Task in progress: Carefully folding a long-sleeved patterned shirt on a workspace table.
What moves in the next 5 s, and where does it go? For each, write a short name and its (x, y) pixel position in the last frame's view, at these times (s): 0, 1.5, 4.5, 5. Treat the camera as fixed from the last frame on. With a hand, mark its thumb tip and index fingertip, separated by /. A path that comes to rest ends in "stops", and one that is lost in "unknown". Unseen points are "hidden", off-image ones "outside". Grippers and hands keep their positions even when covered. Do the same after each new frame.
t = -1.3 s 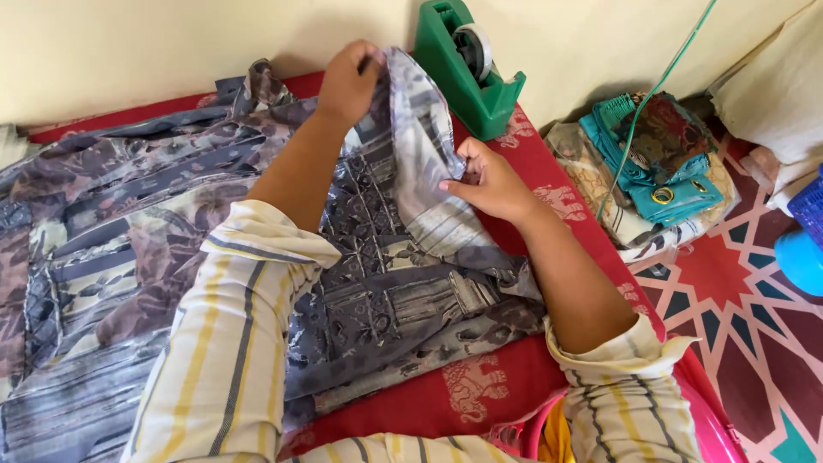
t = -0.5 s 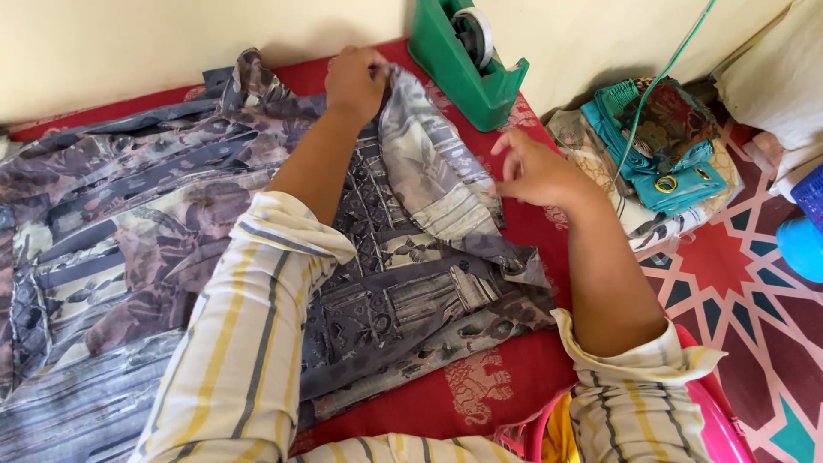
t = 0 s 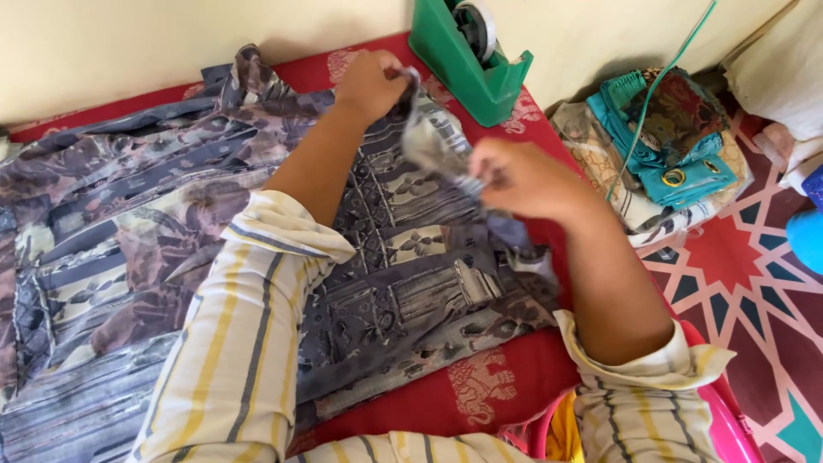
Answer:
purple-grey patterned long-sleeved shirt: (206, 229) (262, 283) (280, 315) (245, 344)
left hand: (403, 79)/(402, 75) outside outside outside
right hand: (490, 196)/(479, 187) (542, 200)/(559, 197) unknown

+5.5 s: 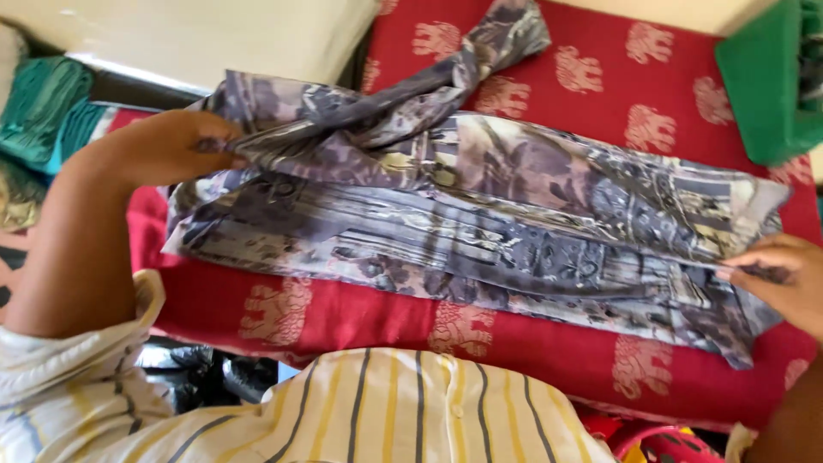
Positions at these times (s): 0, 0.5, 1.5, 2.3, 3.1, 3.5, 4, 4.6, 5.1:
purple-grey patterned long-sleeved shirt: (463, 212) (447, 218) (441, 215) (438, 229) (435, 229) (430, 219) (452, 218) (454, 219) (442, 219)
left hand: (246, 163)/(244, 143) (282, 135)/(282, 96) (289, 148)/(283, 102) (292, 163)/(288, 115) (290, 160)/(285, 113) (281, 150)/(282, 107) (275, 142)/(305, 171) (274, 162)/(276, 143) (286, 142)/(286, 121)
right hand: (723, 274)/(723, 262) (706, 161)/(734, 164) (650, 173)/(702, 137) (495, 54)/(476, 45) (555, 101)/(549, 77) (624, 83)/(629, 57) outside (731, 139)/(735, 137) (700, 168)/(702, 158)

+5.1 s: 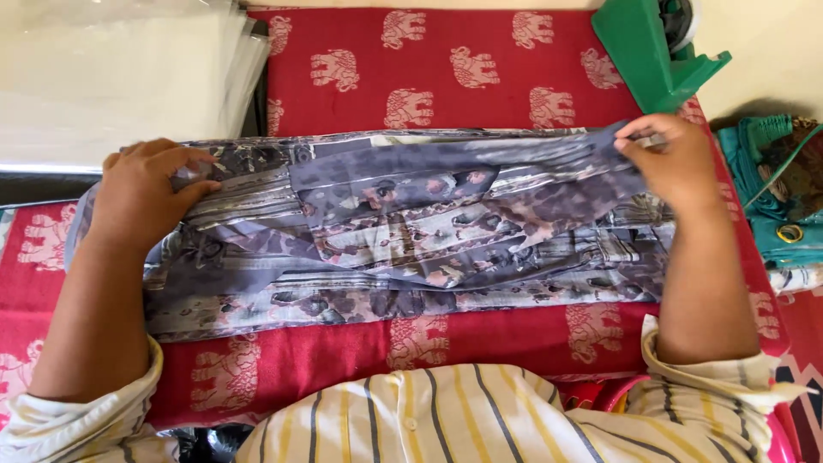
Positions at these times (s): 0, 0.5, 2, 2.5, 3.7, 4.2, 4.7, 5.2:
purple-grey patterned long-sleeved shirt: (392, 231) (388, 228) (368, 201) (368, 198) (373, 205) (369, 208) (343, 193) (366, 236)
left hand: (213, 186)/(209, 164) (360, 259)/(345, 179) (555, 242)/(547, 162) (552, 241)/(551, 162) (563, 243)/(564, 166) (581, 229)/(567, 171) (465, 101)/(486, 146) (426, 136)/(407, 98)
right hand: (618, 143)/(619, 134) (517, 198)/(523, 147) (650, 163)/(684, 168) (665, 184)/(668, 195) (645, 200)/(696, 177) (595, 214)/(626, 198) (508, 233)/(525, 163) (568, 159)/(578, 163)

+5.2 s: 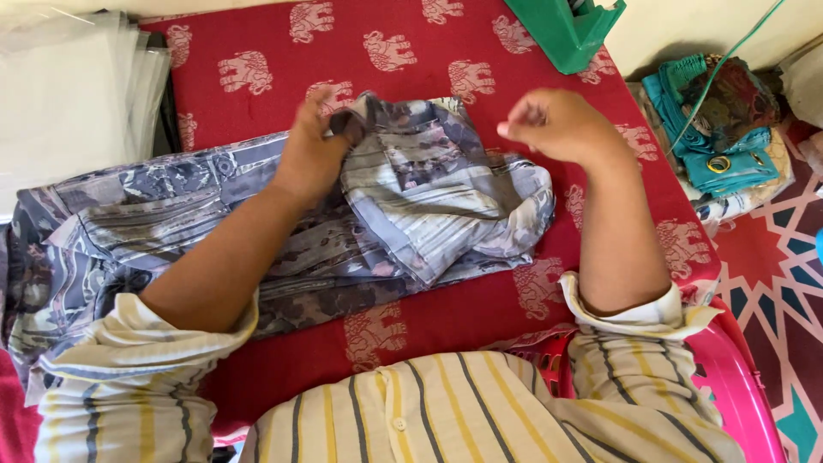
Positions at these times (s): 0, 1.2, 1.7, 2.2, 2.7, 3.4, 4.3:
purple-grey patterned long-sleeved shirt: (315, 238) (274, 216) (271, 214) (252, 230) (270, 225) (264, 226) (263, 224)
left hand: (360, 127)/(334, 90) (431, 289)/(435, 272) (458, 323)/(428, 312) (471, 275)/(463, 277) (426, 284)/(426, 290) (435, 246)/(437, 243) (449, 194)/(441, 181)
right hand: (501, 129)/(511, 133) (516, 221)/(521, 196) (476, 167)/(442, 132) (503, 251)/(496, 241) (517, 260)/(514, 260) (471, 171)/(479, 175) (484, 135)/(459, 149)

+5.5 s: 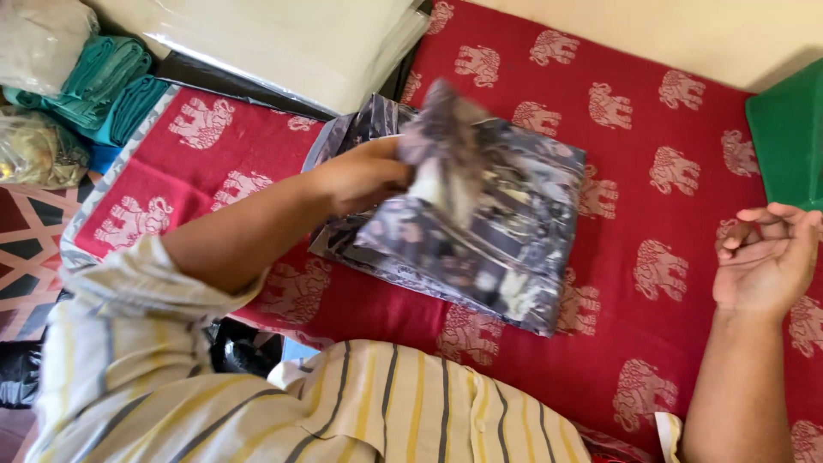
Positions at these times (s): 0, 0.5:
left hand: (403, 188)/(427, 164) (417, 163)/(422, 147)
right hand: (817, 218)/(773, 213) (743, 208)/(723, 208)

